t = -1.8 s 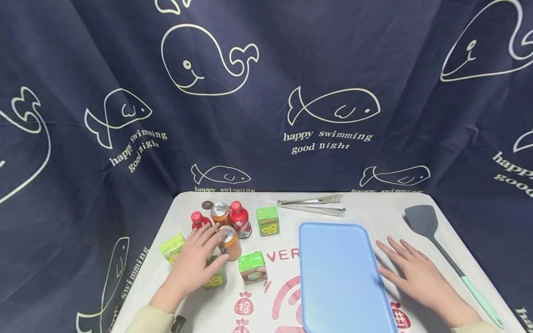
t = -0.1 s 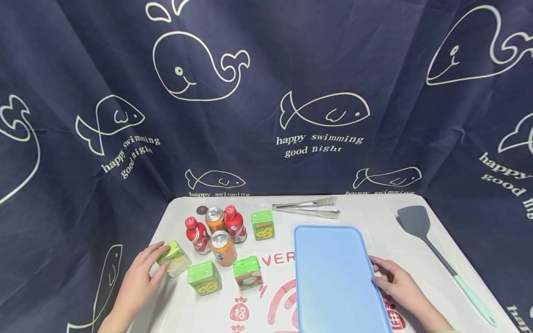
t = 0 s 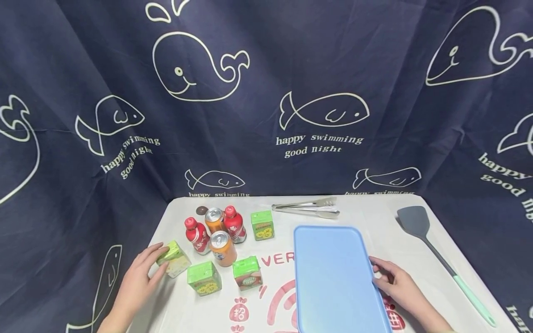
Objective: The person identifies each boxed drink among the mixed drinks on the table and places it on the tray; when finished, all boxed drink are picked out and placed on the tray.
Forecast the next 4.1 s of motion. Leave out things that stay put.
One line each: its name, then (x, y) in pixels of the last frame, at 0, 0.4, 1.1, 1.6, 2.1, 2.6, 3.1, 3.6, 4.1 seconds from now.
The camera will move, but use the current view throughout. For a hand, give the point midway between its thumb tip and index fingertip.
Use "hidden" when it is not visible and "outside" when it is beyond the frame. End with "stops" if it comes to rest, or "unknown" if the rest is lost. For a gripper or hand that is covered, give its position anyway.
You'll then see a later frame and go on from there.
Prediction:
yellow-green drink carton: (174, 259) (174, 259) (173, 259) (171, 259) (171, 259) (170, 259) (168, 257) (169, 252) (176, 245)
left hand: (172, 258) (170, 258) (168, 258) (167, 258) (166, 258) (164, 257) (162, 254) (163, 249) (167, 242)

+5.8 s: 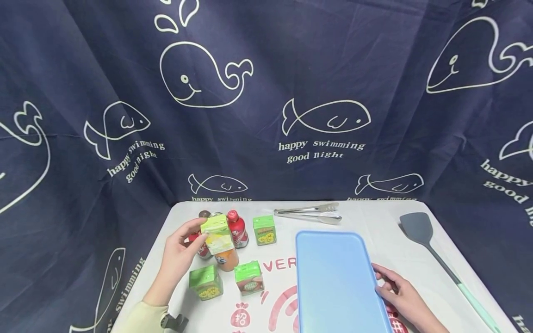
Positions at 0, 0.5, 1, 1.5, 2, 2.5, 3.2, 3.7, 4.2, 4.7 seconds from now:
yellow-green drink carton: (217, 234) (232, 231) (246, 230) (260, 232) (270, 233) (283, 232) (308, 237) (324, 240) (335, 241) (342, 244)
left hand: (210, 228) (227, 226) (240, 224) (255, 227) (267, 227) (281, 227) (307, 230) (323, 233) (335, 235) (342, 237)

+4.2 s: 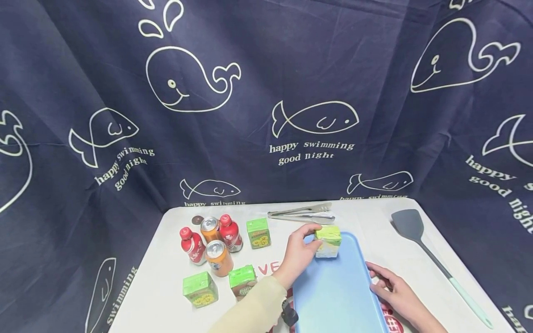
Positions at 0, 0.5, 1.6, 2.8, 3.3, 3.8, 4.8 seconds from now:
yellow-green drink carton: (328, 241) (335, 243) (343, 246) stops
left hand: (328, 235) (335, 237) (343, 238) (336, 249) (319, 262) (284, 260) (228, 262)

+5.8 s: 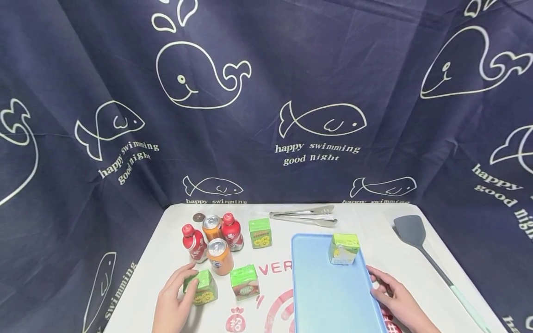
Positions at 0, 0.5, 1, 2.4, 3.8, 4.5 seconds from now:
green drink carton with lemon print: (202, 288) (202, 288) (204, 288) (203, 287) (209, 267) (218, 260)
left hand: (202, 276) (204, 280) (203, 282) (199, 283) (199, 265) (209, 257)

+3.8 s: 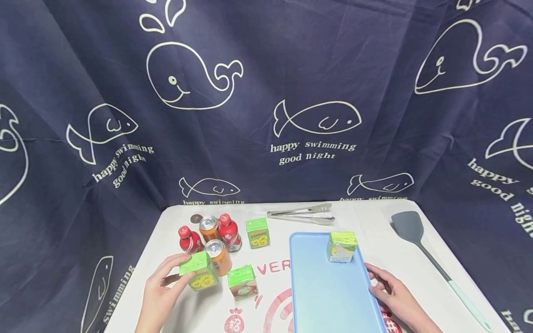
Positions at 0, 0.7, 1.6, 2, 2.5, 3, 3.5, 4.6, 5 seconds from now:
green drink carton with lemon print: (199, 271) (208, 263) (223, 258) (235, 260) (248, 260) (260, 260) (276, 264) (323, 282) (336, 286)
left hand: (196, 266) (205, 258) (222, 254) (235, 255) (248, 255) (261, 255) (279, 259) (328, 277) (342, 280)

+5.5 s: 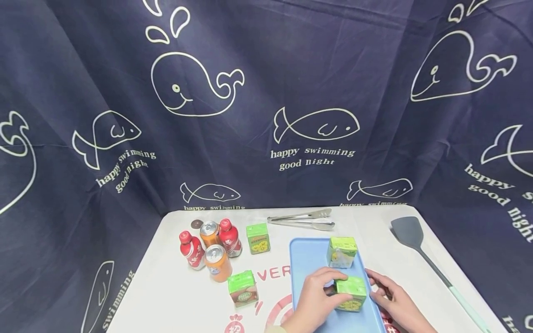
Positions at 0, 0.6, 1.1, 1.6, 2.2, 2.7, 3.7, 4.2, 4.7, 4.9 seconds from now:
left hand: (358, 287) (364, 291) (363, 291) (358, 292) (332, 290) (305, 283) (258, 281) (244, 286) stops

